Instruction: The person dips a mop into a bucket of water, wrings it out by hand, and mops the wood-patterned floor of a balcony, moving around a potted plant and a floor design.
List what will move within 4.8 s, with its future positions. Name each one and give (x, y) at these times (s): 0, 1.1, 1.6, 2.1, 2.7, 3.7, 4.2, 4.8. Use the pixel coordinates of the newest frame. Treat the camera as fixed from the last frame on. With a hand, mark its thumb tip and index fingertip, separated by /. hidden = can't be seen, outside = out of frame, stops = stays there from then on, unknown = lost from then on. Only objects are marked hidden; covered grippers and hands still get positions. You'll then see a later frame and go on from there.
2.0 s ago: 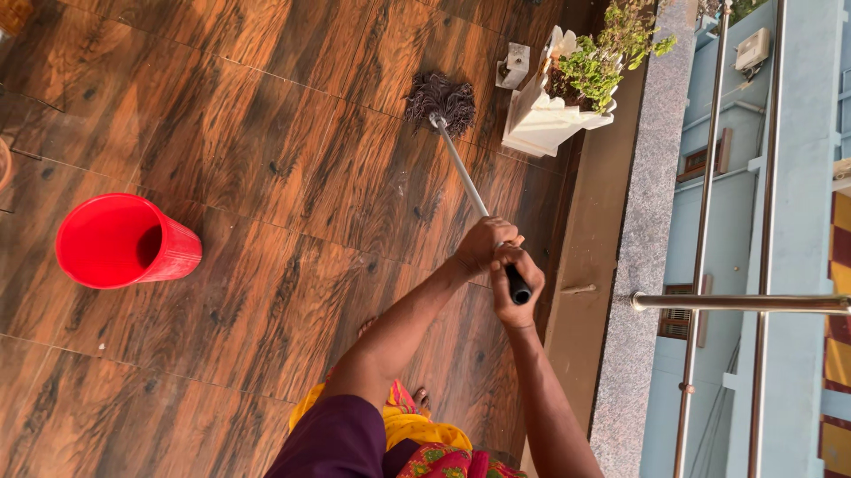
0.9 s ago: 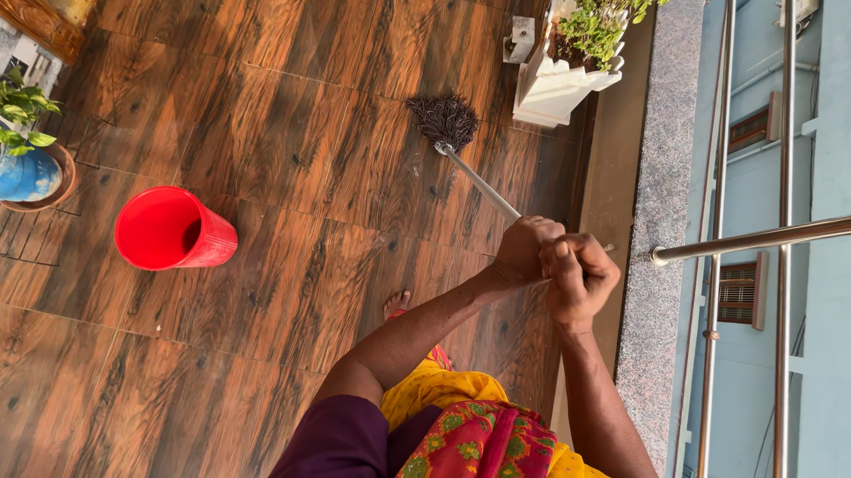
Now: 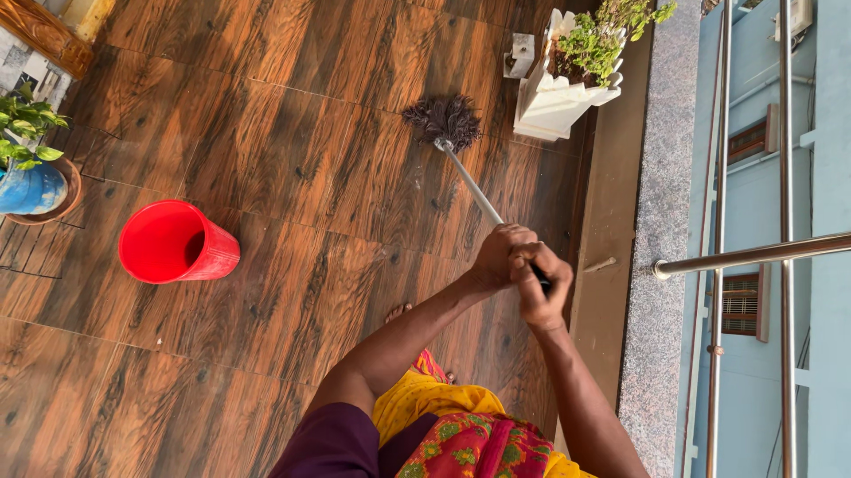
string mop with grey handle: (476, 191) (492, 189) (549, 200) (544, 189) (543, 198) (545, 177) (517, 194) (515, 193)
left hand: (542, 255)/(522, 256) (598, 267)/(598, 256) (651, 322)/(640, 307) (597, 296)/(576, 279) (616, 306)/(586, 296) (581, 254)/(573, 250) (569, 279)/(538, 274) (540, 275)/(538, 263)
right hand: (520, 264)/(514, 265) (567, 256)/(556, 256) (655, 315)/(643, 311) (579, 274)/(573, 272) (601, 307)/(600, 301) (577, 269)/(563, 283) (551, 283)/(536, 303) (528, 292)/(524, 295)

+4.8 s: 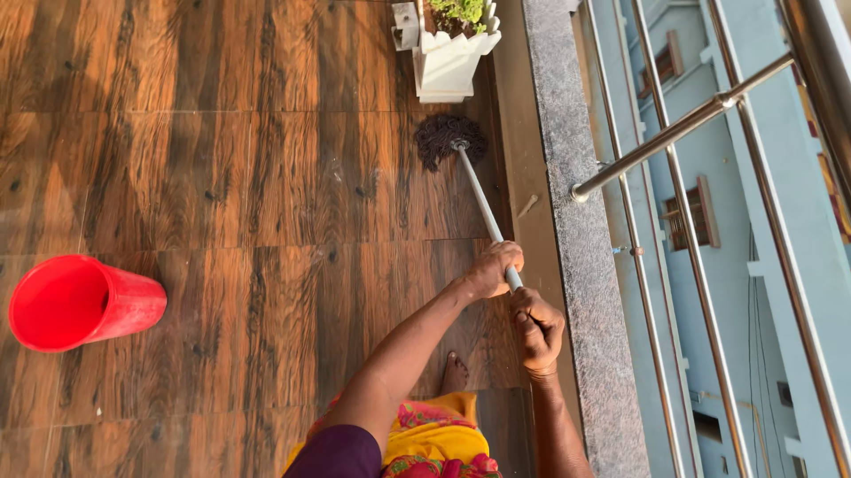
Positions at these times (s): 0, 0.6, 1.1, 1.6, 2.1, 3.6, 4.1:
string mop with grey handle: (484, 207) (526, 194) (501, 209) (493, 155) (480, 125) (503, 230) (463, 261)
left hand: (518, 280)/(514, 268) (566, 258)/(566, 203) (531, 256)/(532, 262) (517, 231)/(522, 241) (487, 203)/(499, 208) (570, 263)/(559, 267) (550, 287)/(539, 294)
right hand: (523, 317)/(518, 319) (569, 361)/(569, 353) (526, 346)/(517, 309) (516, 262)/(523, 246) (501, 206)/(510, 193) (628, 329)/(621, 322) (660, 374)/(645, 366)

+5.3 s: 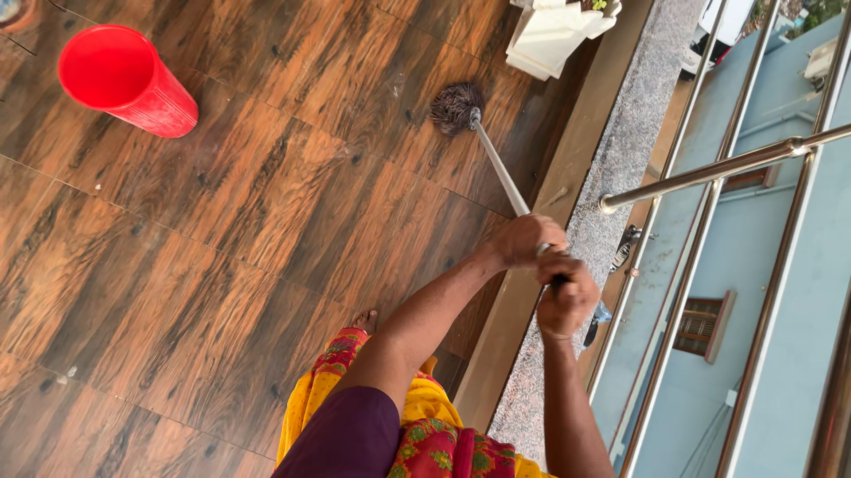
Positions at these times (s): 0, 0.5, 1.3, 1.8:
string mop with grey handle: (504, 177) (460, 213) (403, 138) (402, 143)
left hand: (567, 258)/(555, 250) (553, 285)/(543, 277) (497, 188)/(485, 191) (481, 180)/(465, 190)
right hand: (580, 286)/(548, 270) (606, 330)/(567, 315) (518, 221)/(483, 215) (491, 222)/(465, 222)

